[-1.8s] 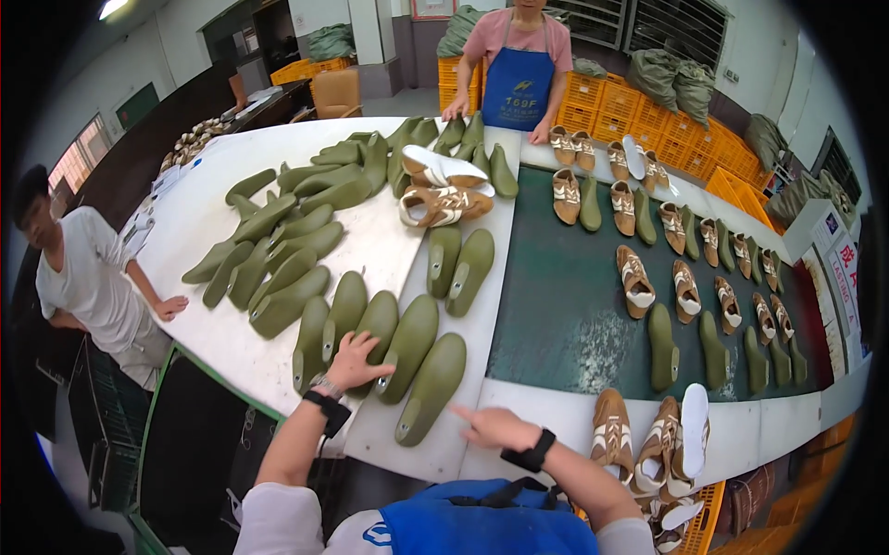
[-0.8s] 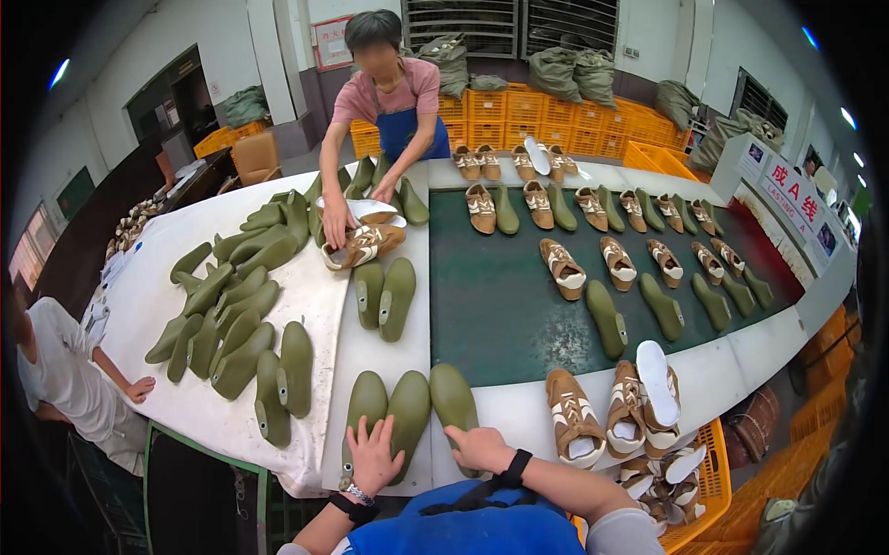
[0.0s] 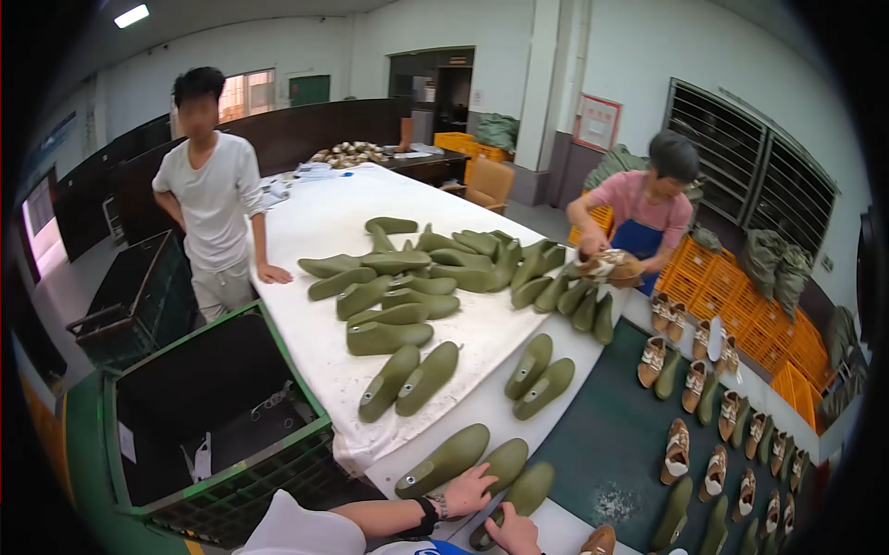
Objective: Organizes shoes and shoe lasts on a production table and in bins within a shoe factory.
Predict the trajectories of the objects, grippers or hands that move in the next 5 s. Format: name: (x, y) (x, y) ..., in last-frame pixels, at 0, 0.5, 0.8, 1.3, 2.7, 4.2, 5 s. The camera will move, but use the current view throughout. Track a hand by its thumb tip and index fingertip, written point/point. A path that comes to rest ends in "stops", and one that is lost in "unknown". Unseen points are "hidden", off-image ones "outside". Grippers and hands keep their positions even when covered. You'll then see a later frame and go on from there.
green shoe last: (517, 502) (520, 498) (523, 497) (533, 492) (541, 504) (644, 488) (653, 486)
green shoe last: (492, 472) (499, 470) (499, 469) (501, 473) (505, 483) (509, 478) (510, 475)
brown and white sneaker: (599, 543) (599, 543) (599, 543) (599, 543) (599, 543) (599, 543) (627, 536)
left hand: (489, 494)/(496, 478) (494, 489)/(502, 476) (500, 493)/(505, 481) (498, 515)/(504, 508) (497, 530)/(501, 527) (483, 506)/(491, 502) (485, 506)/(492, 501)
right hand: (489, 521)/(504, 505) (490, 511)/(505, 501) (495, 511)/(508, 501) (503, 513)/(515, 504) (499, 522)/(517, 513) (631, 519)/(637, 511) outside

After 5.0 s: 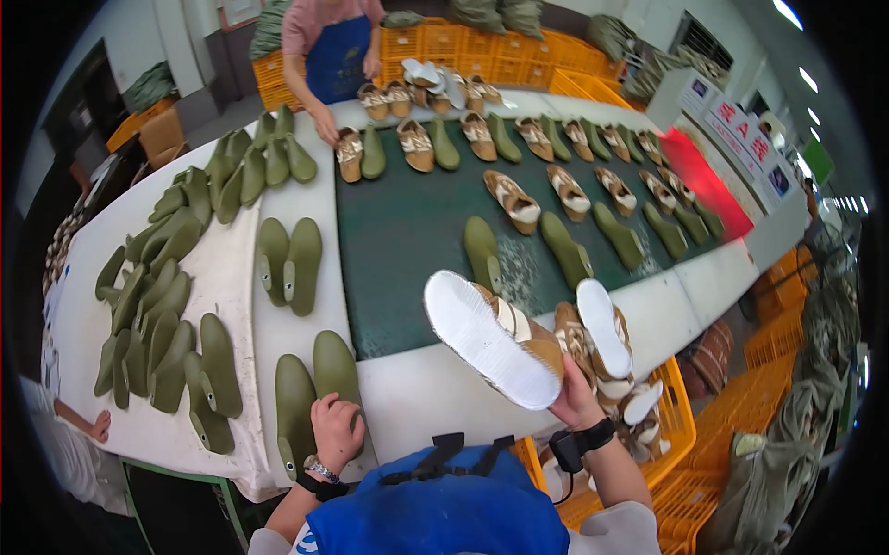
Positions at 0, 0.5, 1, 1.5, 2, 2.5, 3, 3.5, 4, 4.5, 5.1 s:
green shoe last: (338, 382) (331, 376) (336, 383) (390, 305) (392, 288) (410, 289) stops
green shoe last: (294, 412) (294, 412) (294, 412) (294, 412) (294, 412) (294, 412) (294, 412) (294, 412) (292, 414) (290, 416) (353, 409)
green shoe last: (206, 407) (206, 407) (206, 407) (206, 407) (206, 407) (206, 407) (206, 407) (206, 407) (206, 407) (206, 407) (194, 383)
brown and white sneaker: (497, 340) (439, 220) (451, 209) stops
brown and white sneaker: (604, 332) (604, 332) (604, 332) (604, 332) (604, 332) (614, 323) (508, 298) (362, 266) (360, 235) stops
left hand: (357, 419)/(356, 411) (359, 422)/(357, 416) (347, 422)/(334, 402) (389, 314)/(381, 293) (405, 330)/(387, 296) (443, 377)/(445, 357) (505, 394)/(490, 352) (378, 291)/(360, 288) (370, 274)/(357, 253) (290, 409)/(271, 390) (227, 376)/(206, 372)
right hand: (560, 354)/(532, 350) (435, 249)/(438, 237) (440, 277)/(437, 256) (520, 426)/(517, 413) (578, 411)/(585, 395) (614, 348)/(623, 330) (535, 351)/(504, 331) (499, 421)/(500, 399) (502, 429)/(503, 407) (496, 415)/(495, 391) (357, 440)/(346, 409)

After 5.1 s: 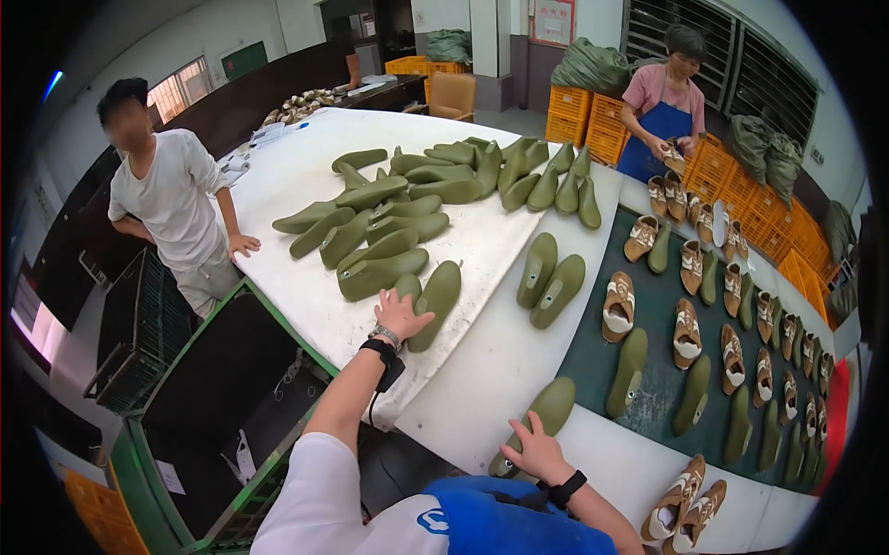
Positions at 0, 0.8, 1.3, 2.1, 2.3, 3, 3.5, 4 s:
green shoe last: (535, 425) (533, 418) (555, 422) (556, 415) (556, 417) (554, 411) (563, 408) (569, 402)
green shoe last: (435, 304) (452, 357) (527, 410) stops
green shoe last: (401, 301) (426, 329) (495, 393) stops
green shoe last: (383, 273) (383, 273) (383, 273) (383, 273) (383, 273) (387, 277) (466, 366) (470, 370)
green shoe last: (378, 251) (378, 251) (378, 251) (479, 284) (508, 271) (516, 271) stops
left hand: (435, 320)/(414, 301) (419, 349)/(410, 322) (457, 356)/(449, 331) (476, 297)/(466, 281) (515, 282)/(500, 268) (376, 282)/(368, 267) (452, 365)/(439, 358) (386, 248)/(382, 227)
right hand: (504, 448)/(515, 420) (509, 437)/(518, 411) (526, 443)/(534, 411) (528, 436)/(535, 417) (526, 439)/(535, 421) (532, 431)/(538, 416) (530, 432)/(539, 418) (525, 434)/(534, 423)

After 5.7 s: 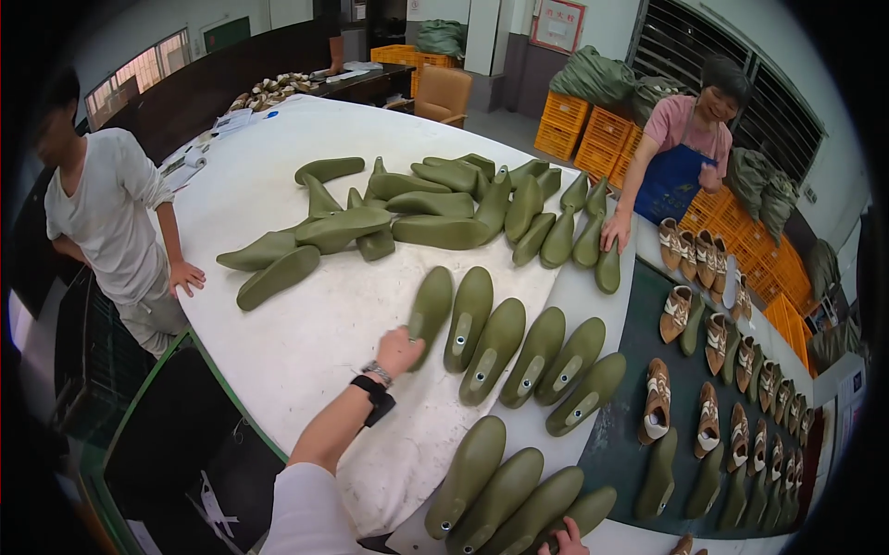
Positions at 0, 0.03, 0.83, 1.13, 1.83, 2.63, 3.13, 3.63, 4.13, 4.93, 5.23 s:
green shoe last: (576, 519) (576, 520) (577, 531) (582, 547) (606, 456) (641, 478) stops
green shoe last: (535, 513) (535, 513) (535, 513) (526, 509) (521, 497) (515, 497) (513, 499) (511, 504) (550, 514) stops
green shoe last: (496, 501) (496, 501) (490, 496) (496, 495) (495, 501) (512, 513) stops
green shoe last: (465, 476) (465, 476) (475, 469) (481, 496) stops
left hand: (417, 338)/(401, 340) (431, 344)/(414, 344) (491, 533)/(500, 489) outside/(534, 529) (521, 533)/(531, 516) (509, 521)/(523, 502) (504, 517)/(522, 496) (491, 527)/(519, 498) outside outside/(640, 553) outside
right hand: (545, 546)/(553, 535) (545, 545)/(554, 534) (542, 546)/(554, 531) outside/(555, 547) (584, 472)/(602, 446) outside outside outside unknown

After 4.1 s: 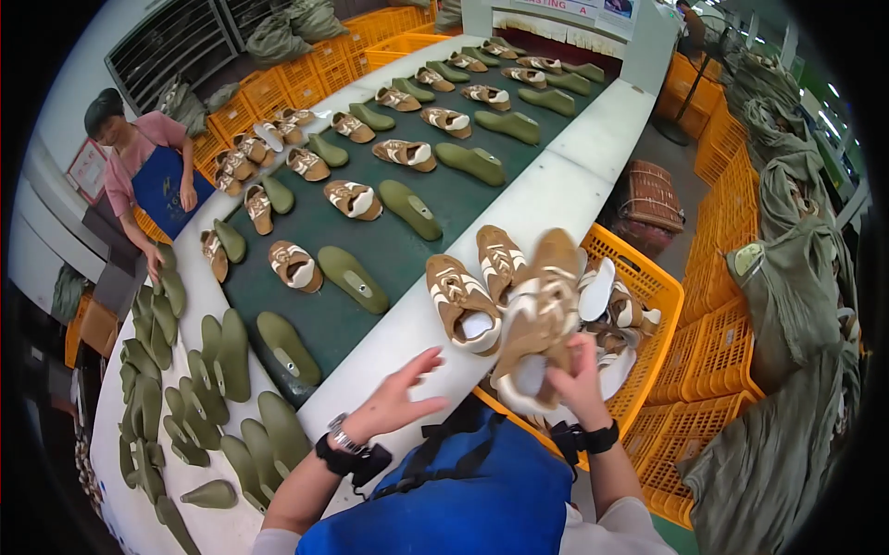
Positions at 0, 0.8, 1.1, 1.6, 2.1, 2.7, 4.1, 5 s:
brown and white sneaker: (539, 319) (431, 302) (411, 300) (181, 489) (132, 466) (64, 386) stops
brown and white sneaker: (614, 368) (611, 352) (618, 307) (397, 356) (380, 371) (397, 358) (238, 429) outside
left hand: (444, 405)/(439, 358) (333, 397)/(326, 376) (337, 402)/(333, 379) (314, 458)/(302, 439) (263, 444)/(267, 428) (367, 435)/(365, 408) (278, 433)/(244, 424) (309, 488)/(292, 486)
right hand: (548, 373)/(563, 344) (601, 373)/(602, 360) (664, 321)/(672, 292) (400, 299)/(380, 268) (418, 401)/(401, 388) (451, 417)/(431, 396) (298, 411)/(277, 401) (347, 511)/(291, 539)

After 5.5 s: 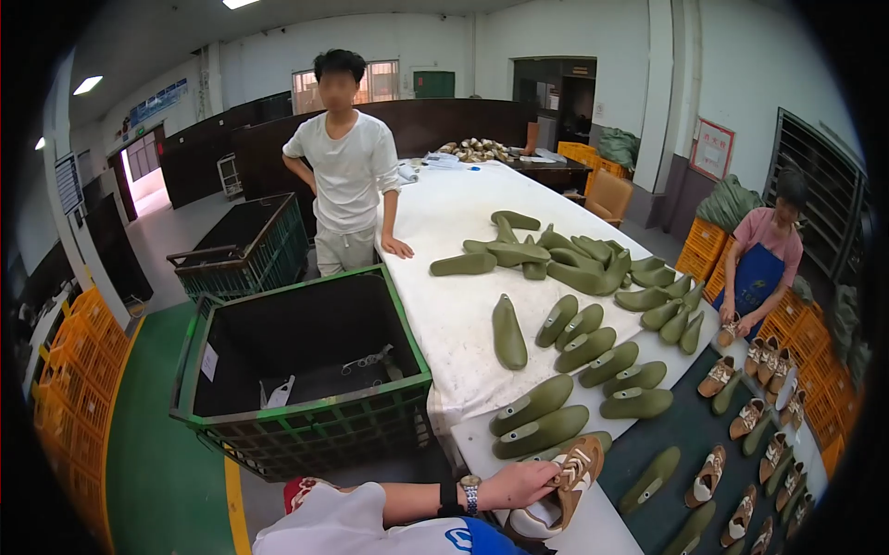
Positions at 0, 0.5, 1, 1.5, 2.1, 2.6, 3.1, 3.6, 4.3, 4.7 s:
green shoe last: (581, 445) (581, 445) (581, 445) (581, 445) (581, 445) (575, 451) (558, 458) (577, 475) (592, 486) (597, 486)
green shoe last: (542, 432) (542, 432) (542, 432) (542, 432) (542, 432) (552, 426) (534, 432) (547, 458) (562, 469) (568, 468)
green shoe last: (532, 404) (532, 404) (532, 404) (532, 404) (532, 404) (532, 404) (532, 404) (532, 404) (545, 443) (546, 445)
brown and white sneaker: (561, 486) (575, 474) (583, 465) (585, 464) (604, 472) (668, 437) (690, 422) stops
left hand: (553, 488)/(559, 472) (563, 479)/(566, 465) (571, 477)/(574, 464) (570, 480)/(576, 465) (592, 472)/(597, 461) (565, 450)/(578, 424) (533, 450)/(542, 424) (544, 473)/(547, 443) (540, 469)/(542, 434) (512, 341)/(517, 337)
right hand: outside outside/(676, 537) (647, 522)/(657, 497) (602, 490)/(609, 462) (595, 525)/(619, 502) (641, 460)/(653, 452) (643, 453)/(649, 442) (545, 479)/(585, 475) (551, 482)/(573, 475) (555, 484)/(575, 480)

